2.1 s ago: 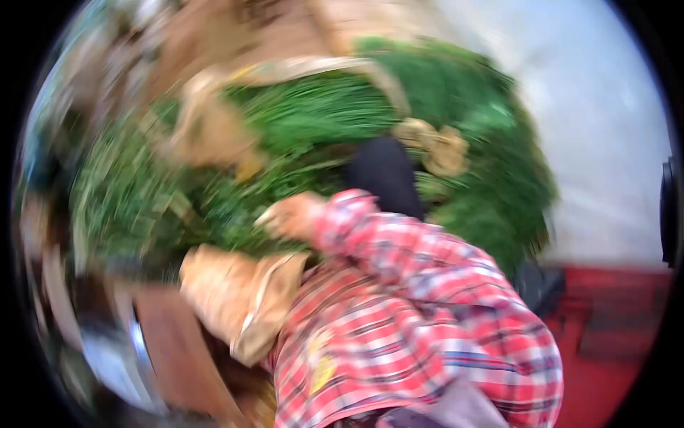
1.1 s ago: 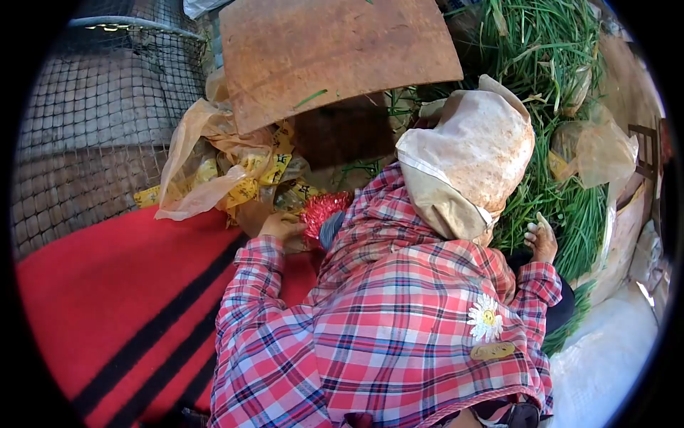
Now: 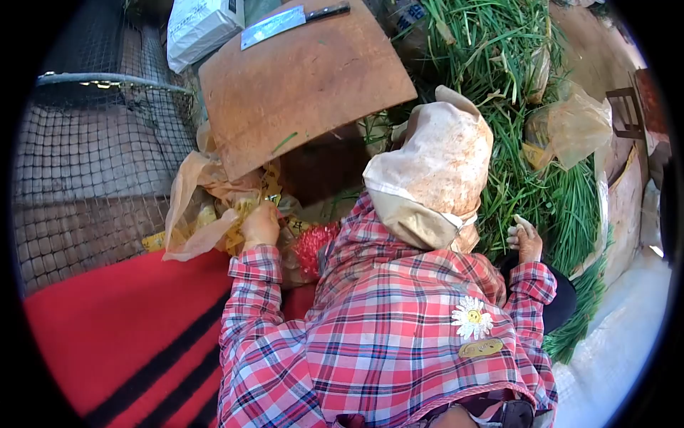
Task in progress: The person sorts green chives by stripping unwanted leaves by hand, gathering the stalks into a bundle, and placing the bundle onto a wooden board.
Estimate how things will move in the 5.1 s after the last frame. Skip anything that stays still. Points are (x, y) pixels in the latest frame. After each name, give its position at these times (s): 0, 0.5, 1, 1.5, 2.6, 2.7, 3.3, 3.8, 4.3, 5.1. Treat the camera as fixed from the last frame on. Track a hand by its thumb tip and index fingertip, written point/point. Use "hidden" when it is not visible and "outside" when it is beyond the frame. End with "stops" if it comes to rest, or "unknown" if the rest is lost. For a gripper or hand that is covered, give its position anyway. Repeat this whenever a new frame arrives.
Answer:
red plastic tie string: (286, 223) (307, 94) (288, 65) hidden (307, 68) stops
bunch of green chives: (572, 214) (572, 214) (572, 214) (572, 214) (558, 185) (556, 194) (548, 192) (584, 216) stops
left hand: (269, 207)/(268, 206) (310, 30)/(309, 32) (275, 18)/(274, 5) (582, 124)/(586, 124) (578, 161)/(571, 153) (568, 155)/(563, 153) (550, 154)/(547, 154) (602, 220)/(603, 175) (588, 194)/(578, 143) (599, 185)/(596, 164)
right hand: (519, 224)/(517, 217) (516, 238)/(515, 231) (563, 220)/(574, 213) (552, 165)/(563, 148) (567, 216)/(585, 186) (568, 223)/(582, 195) (556, 164)/(564, 139) (604, 200)/(605, 186) (598, 208)/(604, 192) (603, 202)/(609, 192)

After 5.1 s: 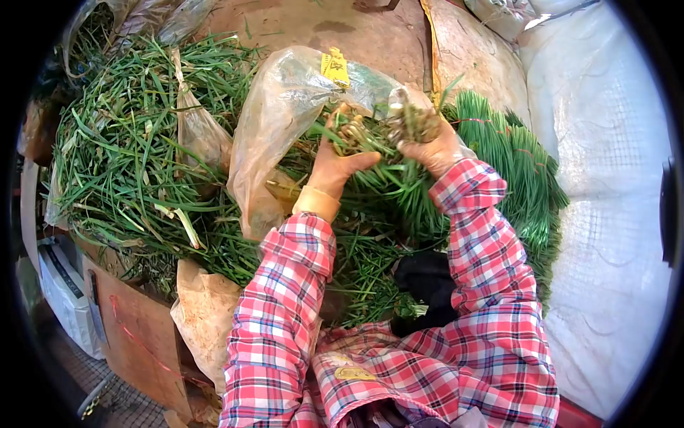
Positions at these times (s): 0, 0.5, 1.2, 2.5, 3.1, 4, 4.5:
bunch of green chives: (417, 160) (523, 174) (493, 362) (203, 357) (213, 368) (214, 378) (211, 371)
left hand: (370, 145)/(350, 118) (293, 134)/(281, 134) unknown
right hand: (399, 147)/(400, 117) (626, 152)/(634, 122) unknown

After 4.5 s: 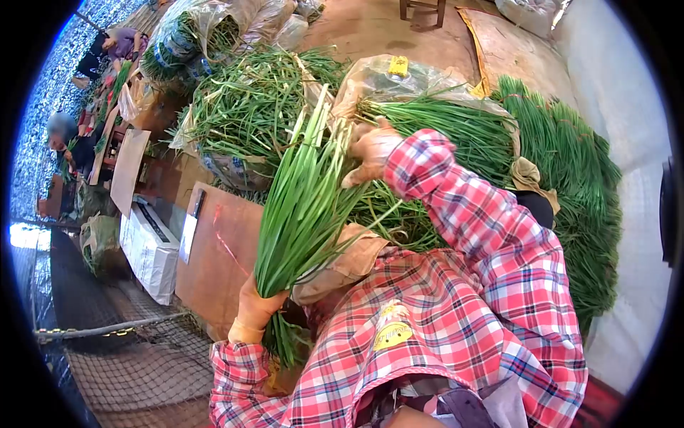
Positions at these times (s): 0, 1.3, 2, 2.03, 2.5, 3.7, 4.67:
bunch of green chives: (299, 214) (306, 232) (288, 236) (288, 237) (300, 241) (311, 239) (311, 236)
left hand: (286, 289)/(276, 267) (289, 301)/(281, 280) (294, 299)/(288, 276) (294, 300)/(288, 276) (293, 307)/(293, 293) (294, 313)/(289, 295) (299, 310)/(288, 289)
right hand: (350, 180)/(347, 154) (351, 143)/(348, 145) (317, 246)/(306, 233) (315, 245)/(304, 233) (434, 79)/(432, 80) (357, 158)/(361, 149) (347, 208)/(340, 186)

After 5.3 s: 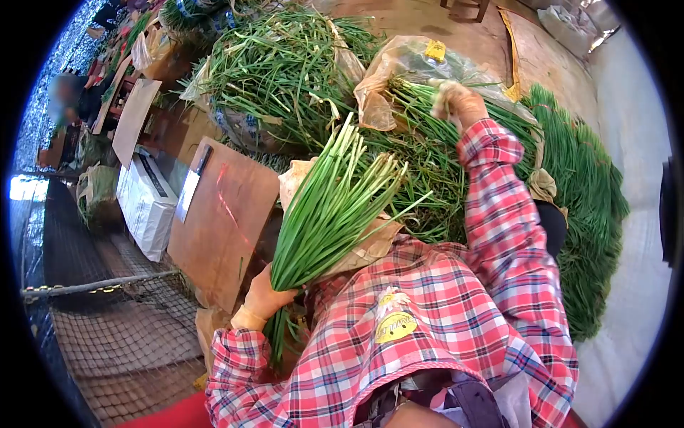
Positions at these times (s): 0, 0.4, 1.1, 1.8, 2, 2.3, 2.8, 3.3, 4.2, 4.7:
bunch of green chives: (321, 214) (325, 221) (301, 193) (319, 197) (325, 195) (322, 201) (326, 209) (316, 185) (309, 194) (271, 182)
left hand: (299, 288)/(288, 261) (297, 286)/(287, 261) (289, 282)/(281, 253) (298, 286)/(289, 260) (304, 283)/(296, 256) (305, 285)/(297, 261) (302, 286)/(295, 262) (294, 282)/(301, 270) (278, 283)/(298, 271) (272, 259)/(280, 241)
right hand: (436, 81)/(431, 83) (382, 110)/(370, 108) (400, 188)/(401, 185) (439, 127)/(435, 117) (386, 156)/(389, 143) (448, 116)/(439, 110) (453, 111)/(448, 113) (412, 131)/(408, 113) (415, 97)/(409, 98) (414, 187)/(413, 149)

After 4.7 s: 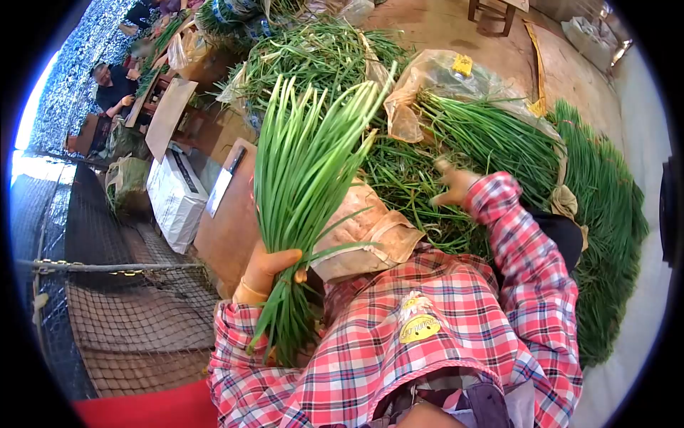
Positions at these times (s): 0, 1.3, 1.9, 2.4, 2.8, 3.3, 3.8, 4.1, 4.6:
bunch of green chives: (302, 182) (397, 148) (374, 191) (353, 217) (355, 217) (354, 222) (359, 219) (373, 219) (363, 235)
left hand: (297, 253)/(306, 237) (405, 243)/(383, 201) (326, 258)/(320, 226) (328, 269)/(318, 231) (317, 281)/(316, 236) (317, 279)/(317, 236) (313, 271)/(313, 232) (313, 273)/(313, 238) (320, 277)/(314, 237)
right hand: (437, 197)/(438, 161) (394, 188)/(371, 177) (425, 137)/(429, 134) (371, 194)/(366, 174) (456, 88)/(451, 85) (377, 183)/(370, 172) (524, 96)/(518, 97) (422, 145)/(406, 138) (378, 181)/(380, 179)

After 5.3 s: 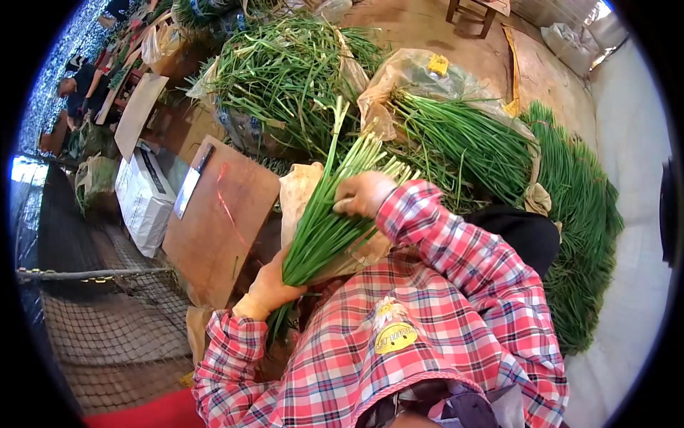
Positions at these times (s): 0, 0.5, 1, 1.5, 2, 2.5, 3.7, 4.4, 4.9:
bunch of green chives: (329, 219) (341, 219) (337, 212) (332, 218) (323, 225) (329, 219) (327, 212) (323, 218) (369, 125)
left hand: (304, 286)/(292, 241) (305, 284)/(296, 240) (301, 287)/(293, 242) (294, 290)/(281, 250) (289, 284)/(274, 245) (288, 288)/(280, 248) (292, 291)/(281, 251) (290, 296)/(282, 256) (330, 205)/(315, 147)
right hand: (339, 212)/(341, 201) (409, 168)/(411, 149) (479, 171)/(470, 176) (642, 121)/(639, 123) (364, 210)/(360, 197) (408, 149)/(411, 147) (404, 147)/(409, 152) (441, 81)/(432, 89) (403, 164)/(358, 144)

